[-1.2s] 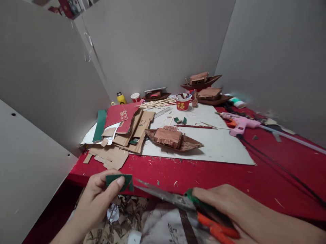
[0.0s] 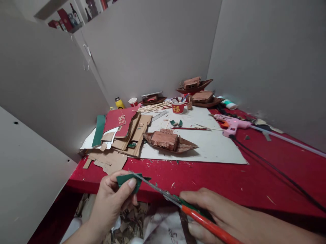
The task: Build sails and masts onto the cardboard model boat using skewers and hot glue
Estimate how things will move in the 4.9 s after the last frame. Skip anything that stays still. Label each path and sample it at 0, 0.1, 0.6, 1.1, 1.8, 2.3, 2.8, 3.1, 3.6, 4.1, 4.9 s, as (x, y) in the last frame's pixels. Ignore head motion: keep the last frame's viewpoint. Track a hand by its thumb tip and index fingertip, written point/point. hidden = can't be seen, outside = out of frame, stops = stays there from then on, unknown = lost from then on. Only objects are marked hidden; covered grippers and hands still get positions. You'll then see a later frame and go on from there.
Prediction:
scissors with green and orange handles: (180, 203) (181, 204) (181, 207) (172, 214) (172, 220) (174, 213) (177, 216) (178, 220) (184, 210) (178, 207) (181, 218)
small green-faced cardboard piece: (130, 182) (131, 183) (132, 186) (113, 204) (130, 212) (135, 205) (135, 208) (135, 217) (129, 203) (131, 206) (136, 219)
left hand: (135, 179)/(135, 181) (137, 180)/(137, 184) (135, 183)/(134, 192) (120, 203)/(120, 214) (138, 214)/(135, 230) (134, 201)/(137, 207) (136, 204)/(138, 214) (136, 211)/(139, 223) (130, 200)/(133, 209) (134, 205)/(137, 209) (140, 216)/(142, 227)
right hand: (184, 226)/(194, 231) (183, 223)/(194, 230) (183, 227)/(196, 232) (175, 237)/(187, 237) (175, 242)/(185, 234) (177, 238)/(189, 232) (178, 233)/(193, 232) (181, 237)/(197, 235) (186, 230)/(200, 229) (185, 227)/(195, 220) (187, 233)/(199, 232)

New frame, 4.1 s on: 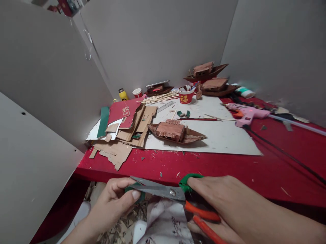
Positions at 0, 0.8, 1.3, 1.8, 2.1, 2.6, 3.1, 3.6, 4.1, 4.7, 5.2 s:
scissors with green and orange handles: (182, 195) (186, 205) (213, 153) (234, 111) (202, 112) (192, 109) (196, 108) stops
small green-faced cardboard piece: (135, 192) (141, 203) (135, 186) (153, 160) (156, 142) (152, 130) (170, 127) (189, 124) (195, 128) (192, 139) (187, 136)
left hand: (139, 191)/(142, 195) (145, 201)/(146, 211) (129, 186)/(143, 180) (150, 168)/(151, 147) (157, 148)/(157, 133) (151, 129)/(151, 126) (164, 126)/(168, 129) (180, 129)/(186, 133) (190, 129)/(192, 136) (193, 136)/(190, 148) (176, 149)/(189, 134)
right hand: (189, 212)/(200, 207) (191, 218)/(204, 217) unknown

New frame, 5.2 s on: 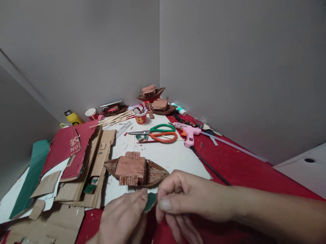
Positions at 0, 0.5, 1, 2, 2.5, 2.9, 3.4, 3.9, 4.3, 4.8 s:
small green-faced cardboard piece: (150, 202) (150, 201) (151, 200) (156, 211) (160, 220) (156, 205) (151, 197) (152, 192) (154, 196) (160, 195)
left hand: (141, 216)/(151, 198) (142, 215)/(151, 199) (142, 214)/(148, 198) (154, 214)/(162, 221) (160, 219)/(169, 231) (148, 211)/(160, 207) (137, 204)/(150, 197) (146, 210)/(153, 192) (152, 210)/(159, 204) (156, 207)/(165, 205)
right hand: (158, 204)/(162, 223) (158, 202)/(157, 216) (158, 203)/(160, 214) (166, 215)/(166, 216) (169, 225)/(172, 225) (163, 207)/(167, 206) (158, 205)/(157, 218) (160, 204)/(165, 213) (171, 214)/(185, 224) (170, 208)/(187, 213)

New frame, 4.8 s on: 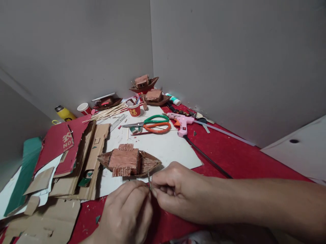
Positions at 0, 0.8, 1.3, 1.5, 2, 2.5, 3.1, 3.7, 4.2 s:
small green-faced cardboard piece: (150, 184) (150, 188) (151, 192) (152, 195) (152, 201) (152, 199) (153, 202) (152, 201) (150, 199)
left hand: (146, 195)/(154, 192) (146, 200)/(155, 204) (148, 198)/(150, 208) (151, 201)/(151, 209) (153, 200)/(147, 207) (154, 199)/(149, 212) (153, 203)/(150, 216) (149, 211)/(145, 225) (148, 207)/(149, 223)
right hand: (160, 195)/(174, 198) (158, 201)/(167, 207) (160, 196)/(167, 207) (161, 201)/(172, 214) (161, 204)/(171, 213) (163, 204)/(171, 213) (161, 205)/(172, 215) (163, 208)/(176, 215) (157, 206)/(170, 214)

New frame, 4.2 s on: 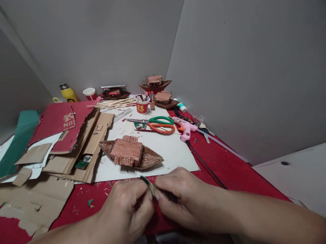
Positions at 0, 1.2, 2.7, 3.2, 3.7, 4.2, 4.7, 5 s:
small green-faced cardboard piece: (151, 188) (152, 184) (161, 178) (162, 239) (142, 207) (140, 205) (138, 204) (136, 209)
short wooden skewer: (131, 127) (131, 127) (131, 127) (131, 127) (133, 126) (136, 124) (139, 123) (143, 128)
right hand: (158, 195)/(171, 204) (154, 190)/(165, 202) (162, 185)/(152, 183) (173, 225)/(145, 225) unknown

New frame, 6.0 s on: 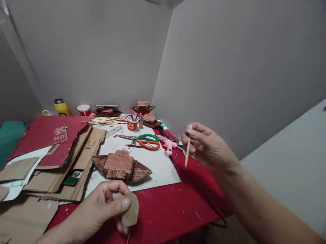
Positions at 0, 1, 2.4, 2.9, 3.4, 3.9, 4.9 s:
small green-faced cardboard piece: (130, 209) (124, 212) (136, 209) (138, 213) (136, 214) (134, 202) (130, 197)
short wooden skewer: (188, 147) (164, 198) (164, 196) (164, 196) (164, 196) (164, 196) hidden
pink hot glue gun: (169, 145) (169, 145) (169, 145) (169, 144) (172, 134) (186, 159) (164, 214)
left hand: (132, 200)/(131, 207) (129, 208)/(132, 210) (141, 198)/(136, 208) (143, 202)/(137, 210) (139, 205)/(134, 206) (135, 198)/(131, 197) (131, 196)/(127, 196)
right hand: (184, 134)/(186, 136) (163, 177)/(164, 180) (165, 157)/(169, 158) (165, 147)/(170, 142) (173, 140)/(179, 136) (182, 163)/(171, 160) (155, 225)/(157, 220)

